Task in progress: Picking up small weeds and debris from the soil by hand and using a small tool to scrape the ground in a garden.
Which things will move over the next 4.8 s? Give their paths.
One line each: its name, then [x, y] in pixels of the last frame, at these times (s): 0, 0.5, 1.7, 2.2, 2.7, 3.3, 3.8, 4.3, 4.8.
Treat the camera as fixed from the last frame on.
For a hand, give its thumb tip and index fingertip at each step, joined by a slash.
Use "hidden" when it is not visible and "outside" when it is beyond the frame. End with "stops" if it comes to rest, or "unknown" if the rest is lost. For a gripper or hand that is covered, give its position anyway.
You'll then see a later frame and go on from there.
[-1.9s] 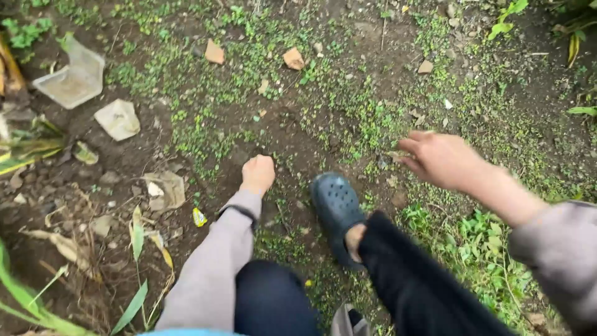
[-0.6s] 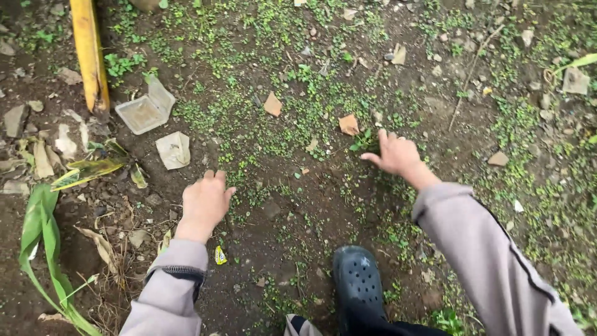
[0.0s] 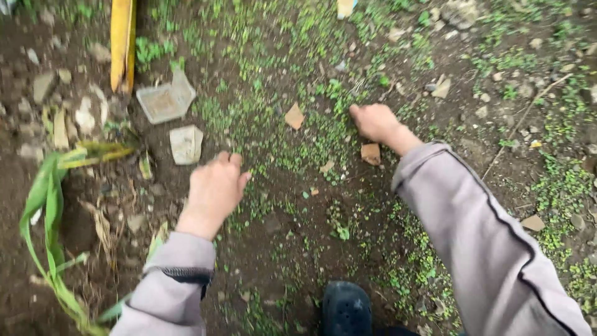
left hand: [248, 177]/[235, 167] [226, 155]/[216, 150] [279, 89]/[256, 89] [255, 31]/[252, 24] [492, 29]/[514, 51] [187, 46]/[151, 39] [223, 37]/[222, 45] [177, 46]/[157, 50] [194, 62]/[183, 48]
right hand: [355, 122]/[358, 119] [309, 113]/[322, 114] [339, 118]/[346, 116] unknown

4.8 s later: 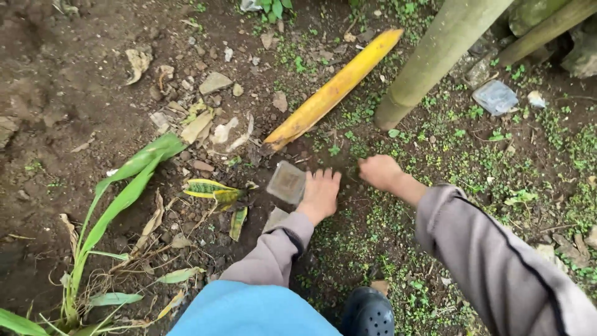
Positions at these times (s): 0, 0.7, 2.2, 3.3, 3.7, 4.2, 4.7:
left hand: [334, 198]/[335, 179] [193, 73]/[184, 82] [210, 51]/[212, 55] [219, 55]/[219, 58] [179, 55]/[173, 50] [165, 89]/[125, 76] [165, 82]/[124, 70]
right hand: [362, 174]/[367, 171] [368, 162]/[367, 156] [295, 16]/[307, 16] [304, 34]/[309, 41] [293, 27]/[295, 17] outside outside

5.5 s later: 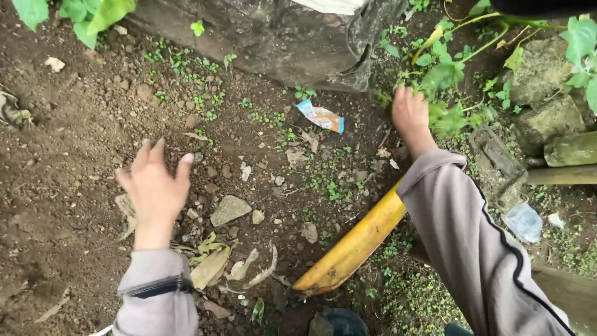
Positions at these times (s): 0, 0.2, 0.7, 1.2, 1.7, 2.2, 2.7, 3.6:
bunch of leafy weeds: [437, 110] [428, 116] [393, 127] [398, 84] [325, 151] [174, 56] [151, 14] [199, 117]
left hand: [191, 155]/[163, 141] [233, 156]/[214, 140] [296, 176]/[286, 158] [272, 186]/[261, 169] [191, 190]/[151, 161] [180, 197]/[103, 168] [178, 196]/[107, 164] [171, 200]/[102, 164]
right hand: [401, 101]/[404, 92] [391, 103]/[394, 103] [360, 115]/[354, 109] [373, 88]/[374, 82] [302, 163]/[295, 150] [149, 78]/[144, 77] [135, 21]/[122, 10] [203, 138]/[203, 132]

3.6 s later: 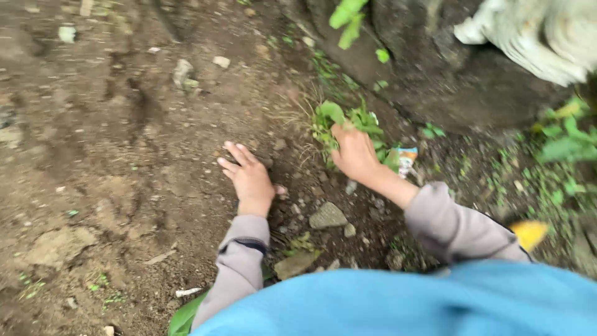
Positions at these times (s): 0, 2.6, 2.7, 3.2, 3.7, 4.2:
left hand: [279, 195]/[240, 146] outside outside outside outside outside
right hand: [336, 149]/[336, 143] outside outside outside/[578, 335] outside outside

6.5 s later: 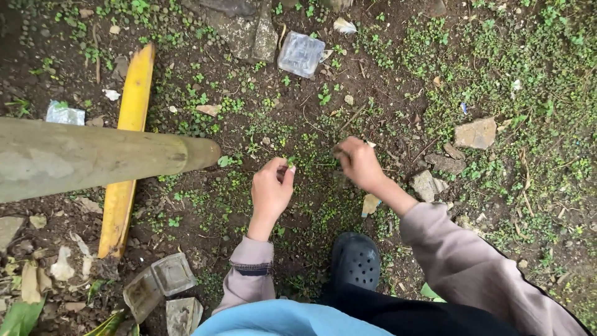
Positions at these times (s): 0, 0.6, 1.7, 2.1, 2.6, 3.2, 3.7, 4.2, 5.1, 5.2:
small clump of weeds: [289, 162] [307, 177] hidden hidden hidden hidden hidden hidden hidden hidden
left hand: [291, 169]/[291, 168] [297, 183]/[299, 178] [363, 96]/[356, 86] [472, 41]/[468, 32] outside outside outside [578, 63]/[579, 61] [537, 56]/[535, 53] [537, 58]/[534, 55]
right hand: [340, 152]/[334, 153] [316, 194]/[310, 184] [452, 88]/[448, 84] [560, 123]/[555, 112] [547, 153]/[535, 149] outside outside [495, 140]/[500, 144] [498, 149]/[490, 145] [482, 204]/[478, 199]

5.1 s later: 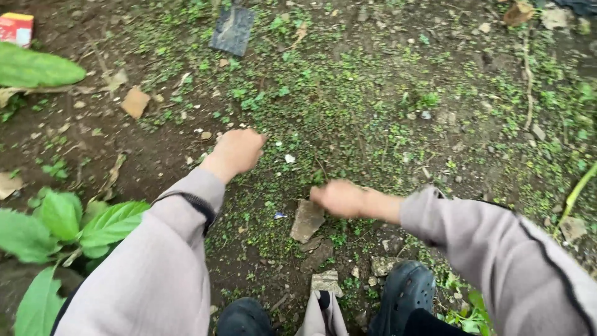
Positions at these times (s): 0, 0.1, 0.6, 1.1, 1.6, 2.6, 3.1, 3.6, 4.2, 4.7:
left hand: [260, 153]/[259, 145] [261, 157]/[260, 150] [294, 160]/[294, 156] [304, 163]/[302, 158] [306, 169]/[306, 162] [239, 178]/[236, 172] [181, 196]/[176, 178] [210, 226]/[189, 231] [203, 242]/[202, 247] [218, 216]/[194, 224]
right hand: [325, 203]/[320, 202] [364, 243]/[359, 238] [404, 113]/[408, 110] [392, 105]/[406, 113] [398, 101]/[401, 106] [322, 169]/[325, 173] [283, 163]/[283, 160] [274, 194]/[286, 190] [219, 198]/[232, 179] [224, 182]/[232, 177]

